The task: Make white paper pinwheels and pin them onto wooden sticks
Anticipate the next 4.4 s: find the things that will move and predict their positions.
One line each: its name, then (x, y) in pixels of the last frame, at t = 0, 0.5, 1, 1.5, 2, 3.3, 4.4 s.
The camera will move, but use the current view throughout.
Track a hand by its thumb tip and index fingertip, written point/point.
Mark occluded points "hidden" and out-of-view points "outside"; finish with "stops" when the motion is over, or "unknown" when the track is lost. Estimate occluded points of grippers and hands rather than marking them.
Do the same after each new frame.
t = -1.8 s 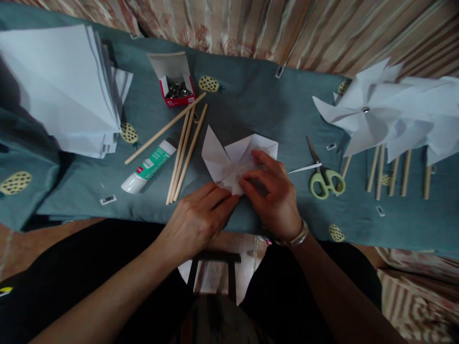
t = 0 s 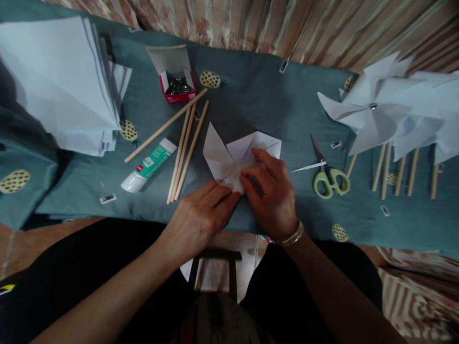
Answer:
white paper pinwheel: (238, 166) (238, 166) (238, 166) (236, 165) (242, 164) (251, 170) (249, 169)
left hand: (234, 205)/(242, 197) (234, 206)/(242, 198) (234, 206)/(241, 200) (237, 203)/(239, 199) (239, 201)/(241, 197) (253, 211)/(251, 206) (253, 209)/(250, 208)
right hand: (246, 176)/(241, 177) (244, 177)/(237, 176) (244, 186)/(230, 171) (244, 191)/(232, 172) (279, 153)/(273, 129) (292, 190)/(276, 167) (289, 188)/(267, 171)

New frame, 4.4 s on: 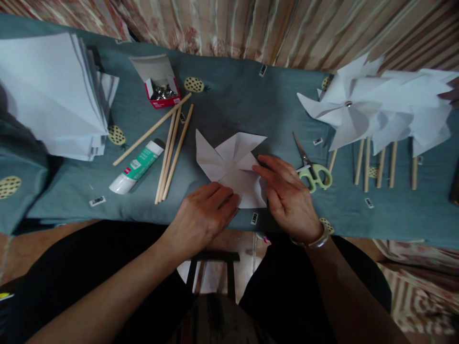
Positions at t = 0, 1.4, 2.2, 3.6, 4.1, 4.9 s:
white paper pinwheel: (232, 168) (228, 167) (228, 167) (226, 168) stops
left hand: (238, 206)/(236, 205) (233, 203)/(237, 193) (233, 202)/(236, 193) (226, 195)/(227, 192) (205, 169)/(211, 161) (198, 164)/(207, 158)
right hand: (270, 184)/(249, 169) (240, 174)/(234, 176) (239, 174)/(236, 177) (242, 182)/(226, 172) (234, 170)/(228, 171) (242, 180)/(226, 173)

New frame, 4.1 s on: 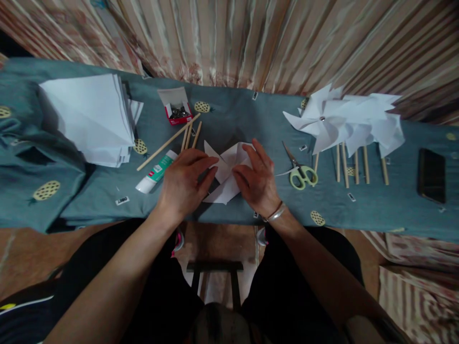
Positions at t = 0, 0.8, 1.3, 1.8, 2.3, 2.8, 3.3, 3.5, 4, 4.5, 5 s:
white paper pinwheel: (229, 169) (228, 169) (228, 169) (231, 168) (234, 169) (236, 165) (235, 167) (234, 167) (242, 159) (249, 168) (247, 170)
left hand: (216, 169)/(220, 163) (211, 164)/(217, 160) (218, 169)/(223, 165) (230, 175)/(233, 174) (231, 176)/(234, 172) (228, 175)/(235, 169) (208, 171)/(209, 151) (210, 179)/(207, 150) (218, 169)/(206, 143) (254, 180)/(244, 167) (251, 173)/(243, 166)
right hand: (237, 172)/(232, 173) (245, 180)/(230, 175) (242, 176)/(230, 175) (248, 178)/(231, 170) (247, 180)/(235, 173) (250, 174)/(238, 166) (252, 164)/(252, 150) (245, 162)/(250, 150) (267, 159)/(267, 138) (269, 169)/(274, 139) (259, 176)/(262, 144)

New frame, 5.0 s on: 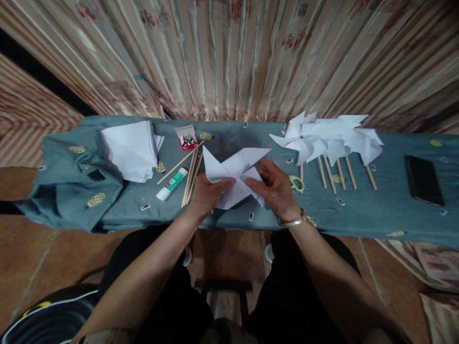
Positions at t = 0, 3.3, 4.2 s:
white paper pinwheel: (236, 178) (95, 134) (196, 151)
left hand: (238, 180)/(233, 176) (105, 142)/(95, 137) (200, 151)/(192, 151)
right hand: (243, 181)/(248, 159) (184, 137)/(184, 141) (242, 182)/(241, 179)

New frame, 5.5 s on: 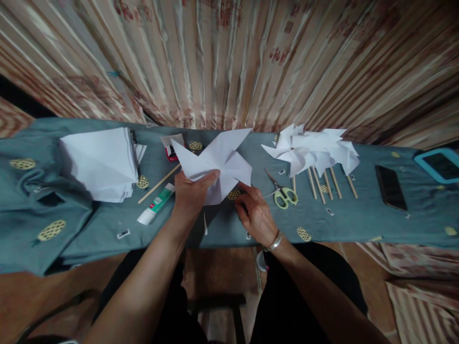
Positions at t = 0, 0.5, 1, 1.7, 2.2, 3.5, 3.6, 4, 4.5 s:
white paper pinwheel: (218, 169) (222, 175) (236, 184) (237, 186) (237, 187) (237, 190) (237, 190) (237, 190) (241, 193)
metal thumbtack: hidden (244, 206) (240, 189) (241, 190) (241, 191) (242, 195) (241, 194) (241, 194) (244, 198)
left hand: (220, 171)/(215, 166) (223, 178)/(217, 175) (238, 188)/(235, 187) (240, 189)/(234, 188) (240, 191)/(234, 189) (240, 198)/(234, 191) (240, 197)/(234, 190) (241, 194)/(232, 188) (244, 201)/(238, 193)
right hand: (238, 204)/(233, 204) (250, 209)/(245, 210) (245, 193)/(243, 195) (245, 193)/(243, 194) (245, 194)/(243, 194) (245, 196)/(249, 190) (244, 196)/(252, 187) (243, 197)/(263, 168) (247, 202)/(245, 195)

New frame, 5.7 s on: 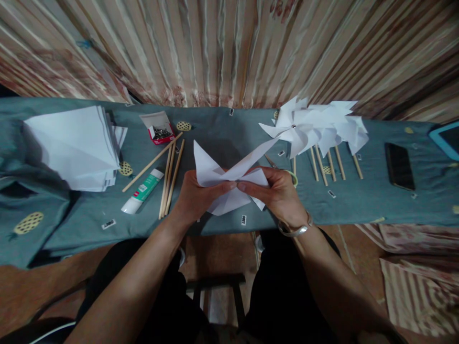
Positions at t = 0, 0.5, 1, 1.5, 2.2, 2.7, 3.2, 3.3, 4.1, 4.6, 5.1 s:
white paper pinwheel: (234, 180) (234, 180) (234, 180) (232, 180) (248, 190) (251, 212) (259, 214) (262, 218) (293, 212) (291, 217) (286, 217)
wooden stick: (152, 162) (152, 162) (152, 162) (152, 162) (152, 162) (152, 154) (148, 144) (171, 156) (239, 194) (245, 203) (241, 206)
left hand: (239, 185)/(230, 179) (239, 187)/(233, 181) (237, 187)/(230, 180) (235, 187)/(230, 182) (187, 176)/(194, 169) (155, 154)/(164, 148) (149, 141)/(159, 141) (171, 147)/(177, 144) (244, 198)/(252, 200) (258, 203)/(259, 205) (251, 211)/(255, 206)
right hand: (237, 187)/(240, 183) (236, 189)/(241, 184) (238, 185)/(239, 182) (238, 186)/(238, 184) (256, 191)/(250, 186) (260, 210)/(249, 200) (267, 213)/(259, 212) (274, 212)/(264, 213) (307, 218)/(297, 200) (304, 214)/(298, 199) (309, 216)/(290, 202)

